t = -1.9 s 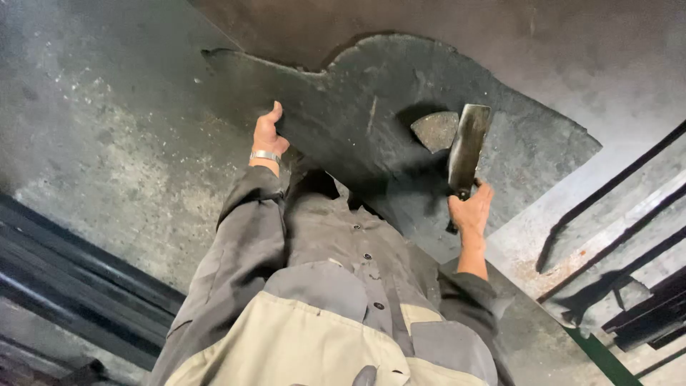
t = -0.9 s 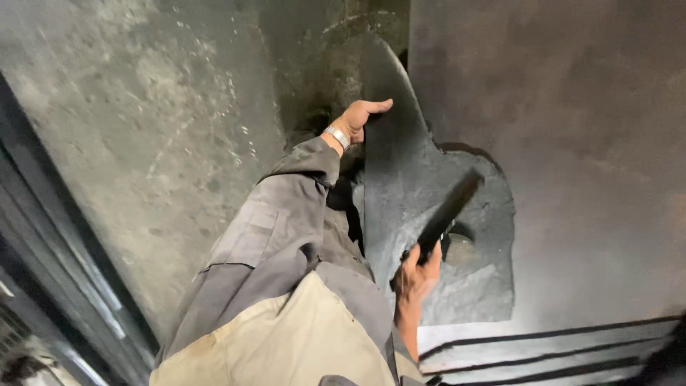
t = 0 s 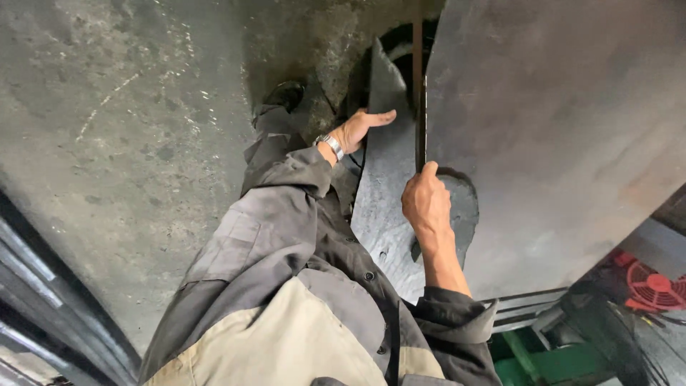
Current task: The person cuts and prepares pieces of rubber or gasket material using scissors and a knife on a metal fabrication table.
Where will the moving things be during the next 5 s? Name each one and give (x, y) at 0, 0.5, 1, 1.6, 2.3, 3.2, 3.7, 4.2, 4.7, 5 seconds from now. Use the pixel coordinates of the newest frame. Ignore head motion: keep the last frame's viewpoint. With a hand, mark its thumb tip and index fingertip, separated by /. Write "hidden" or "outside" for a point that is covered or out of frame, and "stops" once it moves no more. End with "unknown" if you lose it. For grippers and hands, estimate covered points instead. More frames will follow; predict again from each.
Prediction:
steel cleaver with black handle: (422, 134) (419, 113) (418, 142) (415, 149) (400, 149) (401, 178) (401, 197) (399, 176) (396, 194) (395, 211)
large dark rubber sheet: (399, 209) (406, 201) (401, 203) (398, 218) (441, 213) stops
long dark rubber strip: hidden hidden hidden hidden (372, 154) (374, 162) (372, 163) (373, 179) (372, 190) (374, 197)
left hand: (396, 125)/(398, 132) (394, 113)/(376, 137) (384, 100)/(385, 121) (370, 108)/(375, 118) (348, 113)/(354, 124) (367, 143)/(369, 160) (360, 142)/(366, 151) (381, 178)/(371, 187) (369, 173)/(367, 186) (366, 169)/(367, 178)
right hand: (416, 176)/(426, 179) (416, 156)/(426, 155) (419, 185)/(427, 185) (415, 191)/(422, 188) (406, 190)/(411, 185) (404, 212)/(409, 211) (405, 236)/(409, 235) (397, 211)/(404, 207) (397, 230)/(402, 227) (395, 248)/(400, 247)

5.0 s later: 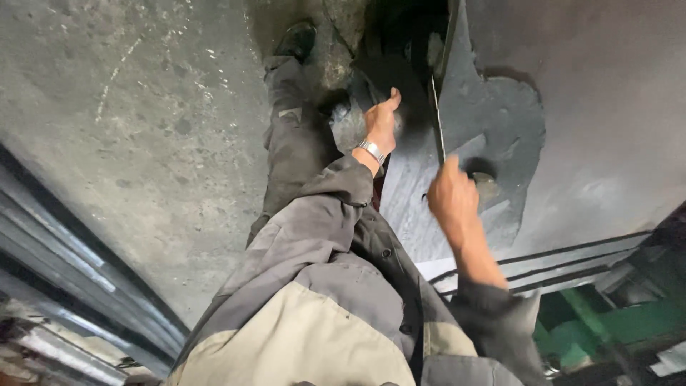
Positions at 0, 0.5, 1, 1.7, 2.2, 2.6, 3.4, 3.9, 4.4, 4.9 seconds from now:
steel cleaver with black handle: (437, 127) (429, 132) (426, 131) (432, 174) (429, 194) (424, 183) (421, 174) (423, 201) (422, 222) (414, 197)
long dark rubber strip: (407, 123) (403, 132) (398, 144) (401, 148) (400, 158) (398, 160) (400, 180) (398, 186) (397, 193) (393, 191)
left hand: (395, 87)/(396, 103) (382, 103)/(382, 114) (390, 119)/(387, 129) (397, 132)/(395, 145) (386, 133)/(386, 146) (375, 132)/(383, 143) (403, 174)/(386, 191) (395, 172)/(391, 181) (387, 172)/(390, 183) (400, 194)/(390, 205)
right hand: (442, 174)/(448, 172) (436, 175)/(441, 171) (430, 174)/(436, 169) (432, 215)/(441, 215) (430, 229)/(437, 228) (428, 219)/(432, 217) (421, 203)/(428, 203) (425, 235)/(430, 235) (421, 255)/(428, 255) (417, 222)/(425, 221)

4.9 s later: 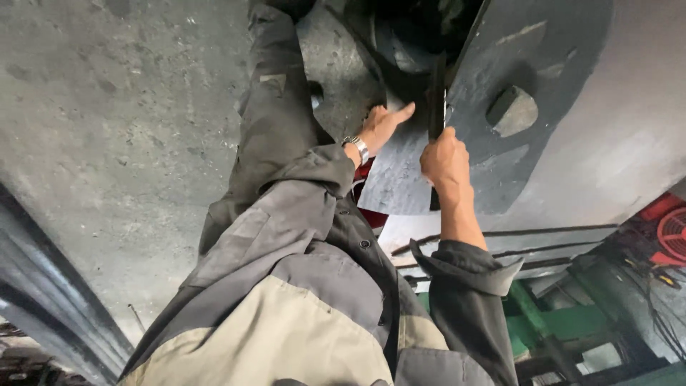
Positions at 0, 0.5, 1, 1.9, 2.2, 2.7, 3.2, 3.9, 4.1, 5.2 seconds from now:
steel cleaver with black handle: (437, 105) (432, 147) (424, 172) (416, 175) (416, 146) (410, 173) (409, 188) (410, 152) (407, 187) (402, 190)
long dark rubber strip: (402, 107) (406, 123) (400, 127) (397, 145) (396, 138) (389, 147) (391, 148) (380, 143) stops
left hand: (413, 108)/(391, 129) (406, 105)/(398, 120) (399, 102)/(390, 120) (402, 131)/(394, 136) (394, 131)/(383, 140) (389, 134)/(377, 137) (386, 128)/(364, 129) (390, 145)/(372, 142) (392, 159)/(382, 156) (388, 160)/(377, 158)
right hand: (434, 140)/(443, 141) (421, 189)/(428, 193) (418, 211)/(424, 212) (411, 217)/(417, 218) (415, 192)/(420, 190) (407, 217)/(413, 216) (411, 235)/(417, 233) (410, 206)/(414, 203) (407, 234)/(410, 233) (404, 238)/(409, 238)

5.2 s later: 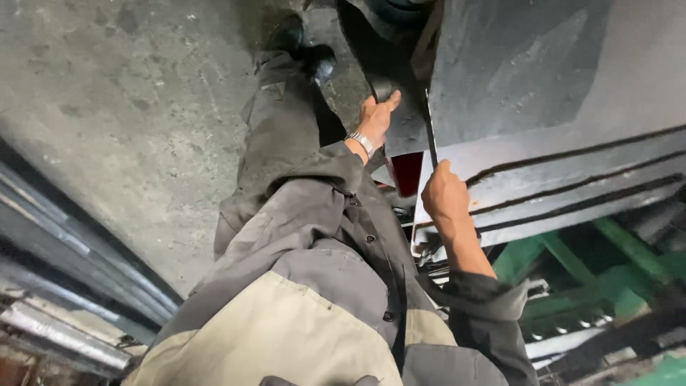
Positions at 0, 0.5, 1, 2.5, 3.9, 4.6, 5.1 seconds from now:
steel cleaver with black handle: (430, 131) (426, 153) (422, 131) (527, 71) stops
long dark rubber strip: (391, 80) (377, 74) (377, 81) (387, 243) (456, 212) (436, 195) (441, 201)
left hand: (400, 92)/(390, 96) (389, 93)/(379, 100) (381, 98)/(368, 102) (301, 365)/(302, 321) (434, 221)/(433, 202) (417, 206)/(412, 189) (420, 200)/(412, 190)
right hand: (438, 176)/(444, 175) (437, 192)/(441, 187) (432, 174)/(436, 171) (387, 44)/(337, 51) (445, 225)/(449, 210) (435, 222)/(431, 221) (449, 211)/(470, 203)

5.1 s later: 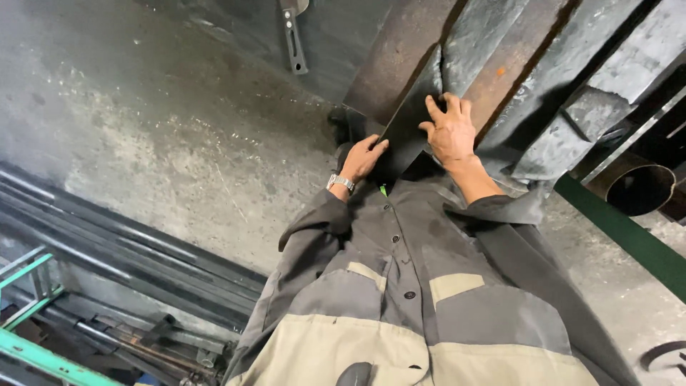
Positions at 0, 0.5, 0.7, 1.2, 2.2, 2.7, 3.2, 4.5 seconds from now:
long dark rubber strip: (407, 127) (408, 121) (407, 121) (408, 124) (303, 156) (98, 164) (98, 171) outside
left hand: (385, 146)/(383, 143) (384, 140)/(377, 150) (382, 140)/(376, 151) (381, 144)/(379, 147) (283, 163)/(288, 161) (92, 185)/(105, 188) (99, 190)/(100, 184) outside
right hand: (421, 127)/(427, 98) (423, 129)/(427, 101) (423, 127)/(426, 100) (417, 128)/(422, 100) (366, 133)/(384, 105) (184, 123)/(187, 98) outside outside

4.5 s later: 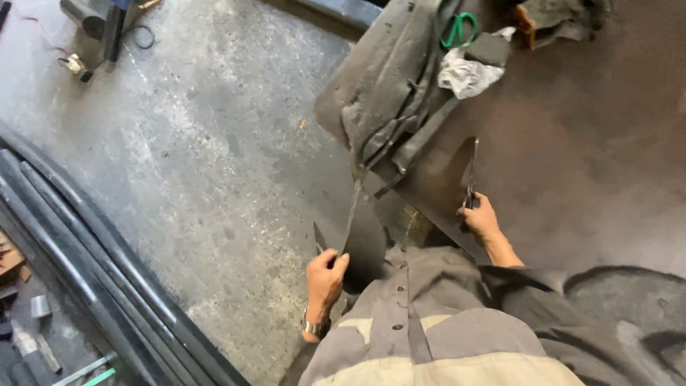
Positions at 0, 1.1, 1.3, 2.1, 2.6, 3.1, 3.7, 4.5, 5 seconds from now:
long dark rubber strip: (362, 241) (514, 186) (516, 186) (507, 188) (507, 186) (496, 202) (488, 200) (492, 211) (467, 207)
large metal scissors: (472, 182) (569, 238) (556, 224) (537, 217) (534, 214) (531, 213) (521, 210) (521, 214) (553, 213)
left hand: (345, 255)/(335, 265) (503, 179)/(492, 183) (507, 179)/(498, 185) (496, 180)/(484, 185) (496, 177)/(484, 173) (492, 191)/(482, 183) (490, 188)/(484, 186) (494, 199)/(487, 198) (464, 190)/(453, 183)
right hand: (461, 208)/(478, 190) (578, 264)/(546, 248) (568, 246)/(534, 235) (539, 234)/(528, 220) (539, 237)/(532, 215) (528, 228)/(523, 214) (524, 233)/(519, 214) (519, 233)/(516, 229) (541, 237)/(549, 222)

